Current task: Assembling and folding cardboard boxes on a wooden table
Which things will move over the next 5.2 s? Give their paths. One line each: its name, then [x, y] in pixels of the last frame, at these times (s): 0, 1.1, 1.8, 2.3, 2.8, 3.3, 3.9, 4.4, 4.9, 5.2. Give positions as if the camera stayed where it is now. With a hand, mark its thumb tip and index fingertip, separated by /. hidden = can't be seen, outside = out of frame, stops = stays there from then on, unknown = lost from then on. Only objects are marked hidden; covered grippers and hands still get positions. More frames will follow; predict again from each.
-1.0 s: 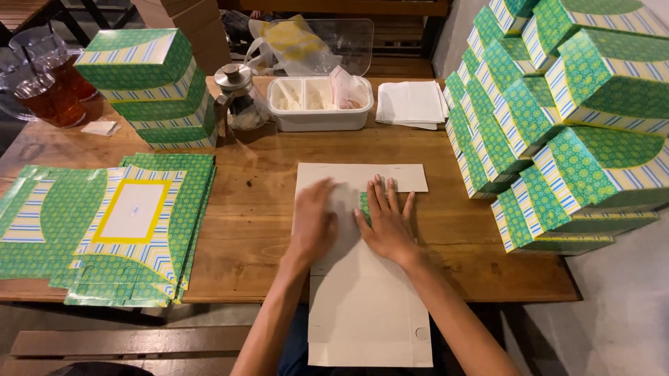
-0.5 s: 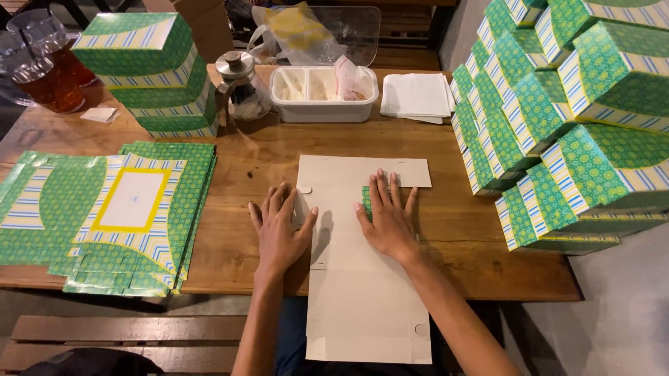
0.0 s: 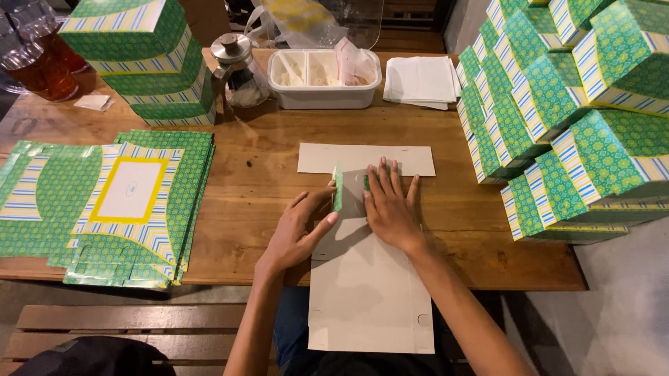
left hand: [340, 216]/[333, 184] [354, 262]/[342, 215] [355, 208]/[343, 178] [362, 221]/[348, 186] [356, 264]/[346, 220] [361, 227]/[347, 195] [362, 196]/[346, 167] [352, 241]/[341, 203] [349, 251]/[338, 212] [355, 227]/[342, 195]
right hand: [364, 191]/[371, 167] [357, 200]/[354, 171] [356, 199]/[353, 173] [355, 198]/[354, 172] [356, 198]/[356, 169] [357, 199]/[354, 173] stops

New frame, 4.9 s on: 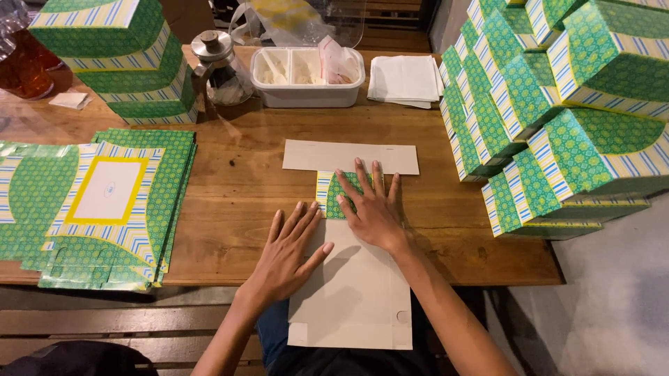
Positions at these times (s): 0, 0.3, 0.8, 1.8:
left hand: [332, 249]/[322, 210] [339, 225]/[326, 194] [337, 200]/[326, 172] [318, 256]/[315, 223]
right hand: [339, 197]/[336, 171] [339, 198]/[336, 174] [339, 196]/[336, 171] [328, 199]/[354, 203]

